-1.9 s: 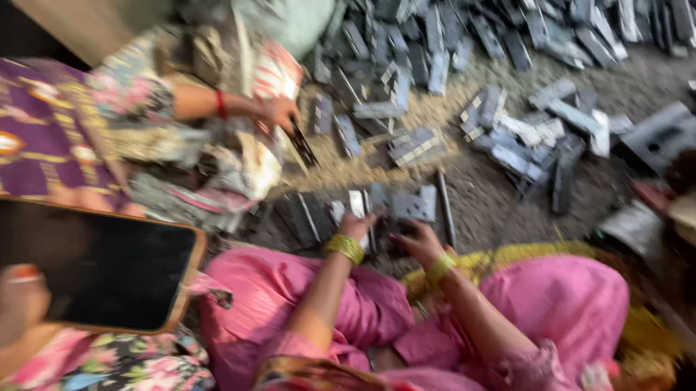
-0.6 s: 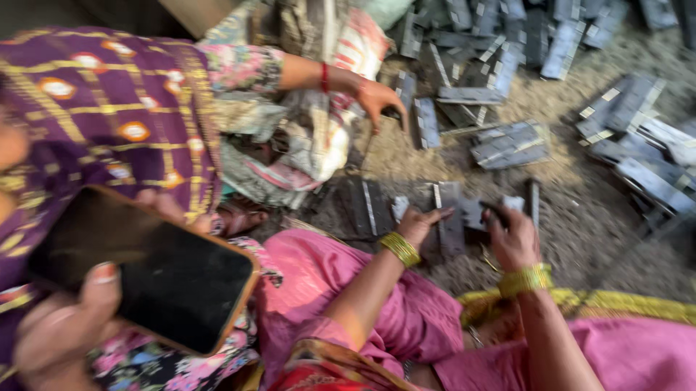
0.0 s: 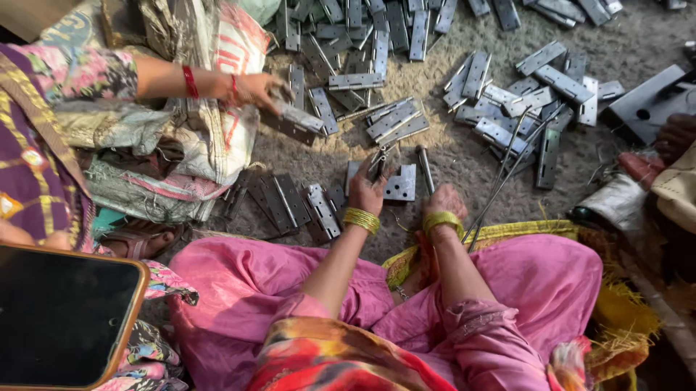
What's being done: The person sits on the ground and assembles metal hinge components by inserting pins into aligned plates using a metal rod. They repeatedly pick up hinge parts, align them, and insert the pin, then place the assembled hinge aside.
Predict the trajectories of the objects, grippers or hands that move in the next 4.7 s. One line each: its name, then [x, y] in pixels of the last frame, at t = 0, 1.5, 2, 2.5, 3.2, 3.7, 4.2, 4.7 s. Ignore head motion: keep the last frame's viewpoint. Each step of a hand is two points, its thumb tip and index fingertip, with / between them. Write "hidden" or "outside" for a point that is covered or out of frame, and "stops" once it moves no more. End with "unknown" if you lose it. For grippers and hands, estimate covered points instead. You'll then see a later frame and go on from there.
metal rod with bolt head: [426, 174] [383, 178] [389, 164] [395, 147] [459, 113] [437, 170] stops
bunch of steel hinges with pin: [378, 164] [376, 170] [393, 167] [380, 168] [377, 149] [395, 175] [577, 190] hidden
left hand: [386, 171]/[381, 153] [382, 176]/[375, 160] [390, 178]/[386, 160] [385, 172]/[375, 155] [375, 154]/[363, 159] [405, 170]/[381, 159] [383, 161]/[393, 175] [376, 197]/[379, 198]
right hand: [430, 197]/[443, 194] [415, 201]/[420, 201] [440, 171]/[439, 175] [427, 172]/[428, 177] [447, 162]/[451, 173] [403, 193]/[405, 197] [563, 215]/[547, 243] outside

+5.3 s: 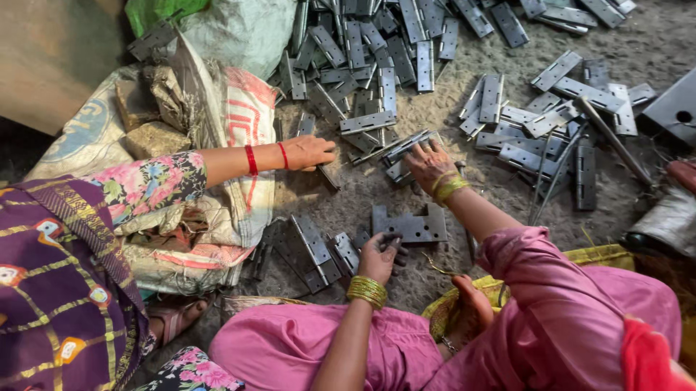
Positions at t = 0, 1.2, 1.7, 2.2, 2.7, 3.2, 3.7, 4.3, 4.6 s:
bunch of steel hinges with pin: [407, 159] [384, 245] [387, 228] [386, 243] [387, 233] [370, 238] [362, 232] [374, 237] [381, 241]
left hand: [398, 241]/[401, 240] [380, 243]/[383, 242] [357, 229]/[371, 230] [391, 241]/[393, 247] [369, 236]/[371, 234] [355, 233]/[355, 228] [368, 232]/[357, 221] [381, 235]/[380, 236] [379, 239]/[377, 239]
right hand: [418, 169]/[410, 158] [389, 255]/[388, 237] [401, 253]/[402, 234] [400, 256]/[394, 260] [412, 238]/[404, 236] [418, 181]/[416, 169] [420, 170]/[419, 161] [401, 252]/[402, 261] [415, 245]/[408, 243]

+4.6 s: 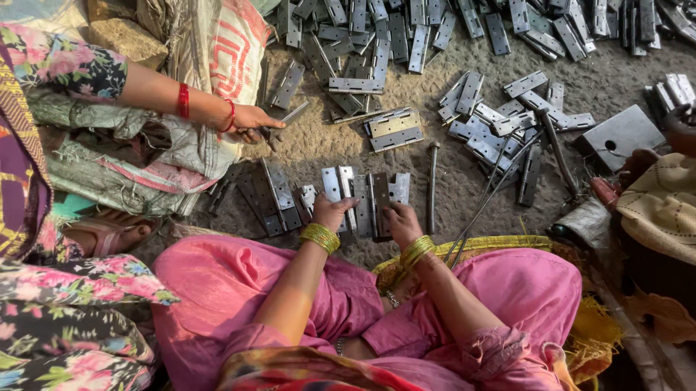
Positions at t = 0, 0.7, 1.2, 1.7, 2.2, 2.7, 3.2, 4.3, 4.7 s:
bunch of steel hinges with pin: [353, 200] [351, 207] [338, 191] [340, 192] [360, 195] [356, 195] [358, 198] [369, 197] [362, 204]
left hand: [354, 195]/[351, 195] [356, 198]/[355, 201] [347, 191]/[334, 190] [347, 191]/[334, 197] [363, 193]/[357, 190] [367, 191]/[359, 195] [364, 196]/[346, 206] [358, 191]/[357, 187] [357, 192]/[357, 192]
right hand: [386, 207]/[380, 206] [405, 124]/[400, 113] [406, 147]/[417, 138] [383, 205]/[384, 198] [377, 208]/[383, 203] [380, 205]/[378, 203] [386, 207]/[384, 205] [402, 195]/[392, 204] [396, 195]/[388, 205]

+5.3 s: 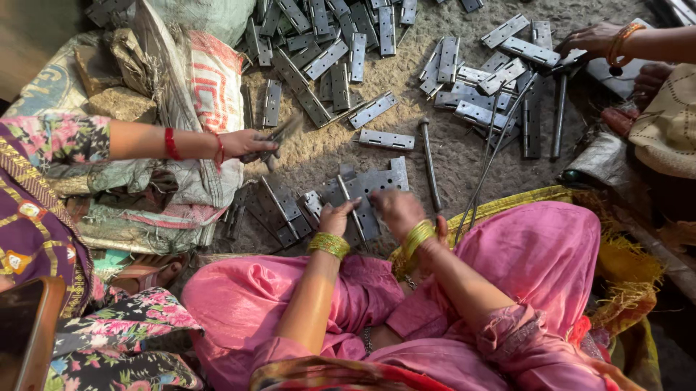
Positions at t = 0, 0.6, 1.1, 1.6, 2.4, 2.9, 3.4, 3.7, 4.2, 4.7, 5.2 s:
metal rod with bolt head: [431, 166] [430, 157] [500, 51] [530, 58] [374, 174] [388, 187] [445, 145] [418, 143] [398, 153] [401, 150] [415, 154]
bunch of steel hinges with pin: [350, 204] [366, 160] [374, 173] [368, 173] [364, 181] [375, 198] [350, 169] [361, 183] [362, 199] [358, 191] [367, 177]
left hand: [356, 200]/[337, 200] [380, 172]/[368, 157] [383, 179]/[370, 166] [379, 178]/[365, 167] [376, 180]/[363, 162] [384, 194]/[374, 168] [360, 166]/[358, 162] [359, 184]/[364, 181] [366, 187]/[361, 194] [370, 191]/[363, 197] [379, 180]/[362, 158]
right hand: [380, 205]/[380, 209] [433, 184]/[447, 182] [488, 132]/[482, 121] [498, 151]/[486, 140] [403, 193]/[407, 199] [410, 199]/[413, 206] [442, 177]/[434, 179] [421, 186]/[419, 178] [409, 184]/[409, 188] [412, 180]/[407, 184] [421, 179]/[414, 182]

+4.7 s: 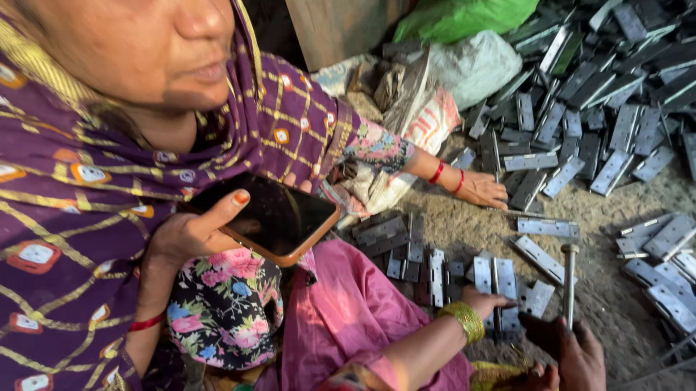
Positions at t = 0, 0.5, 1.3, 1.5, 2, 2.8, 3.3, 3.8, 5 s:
metal rod with bolt head: [569, 290] [584, 305] [561, 298] [562, 301] [563, 300] [565, 312] [535, 280] [547, 281] [563, 284]
bunch of steel hinges with pin: [493, 291] [525, 285] [511, 314] [507, 316] [505, 307] [517, 288] [463, 260] [502, 278] [504, 280]
left hand: [506, 299]/[493, 300] [534, 297]/[534, 267] [525, 311]/[511, 315] [522, 321]/[515, 323] [517, 310]/[505, 309] [530, 299]/[522, 279] [490, 288]/[500, 278] [518, 292]/[511, 271] [515, 295]/[512, 273]
right hand: [563, 324]/[552, 324] [576, 331]/[564, 328] [561, 332]/[553, 328] [558, 331]/[551, 329] [561, 331]/[553, 327] [563, 338]/[551, 336] [538, 317]/[528, 311] [557, 324]/[564, 314] [564, 324]/[558, 325]

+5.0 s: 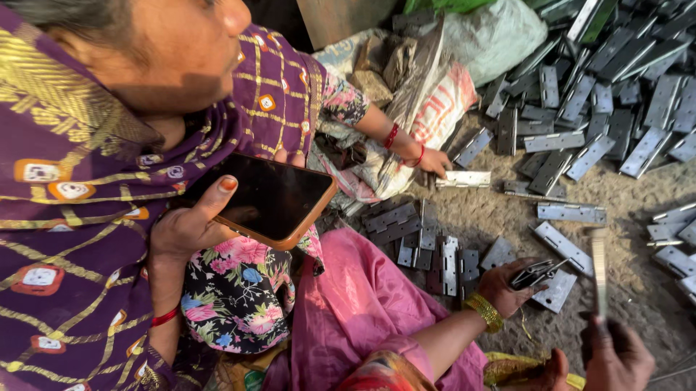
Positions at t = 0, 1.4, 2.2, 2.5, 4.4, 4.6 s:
metal rod with bolt head: [599, 279] outside [615, 261] [651, 332] [632, 267] [640, 284]
bunch of steel hinges with pin: [533, 274] [530, 281] [529, 274] [561, 307] [532, 261] [528, 264]
left hand: [544, 290]/[542, 267] [539, 293]/[540, 268] [531, 287]/[527, 265] [557, 317]/[567, 289] [228, 217]/[228, 190] [466, 258]/[468, 227]
right hand: [598, 322]/[591, 322] [673, 346]/[660, 346] [615, 318]/[624, 329] [660, 325]/[663, 322] [615, 295]/[599, 301] [625, 294]/[619, 304]

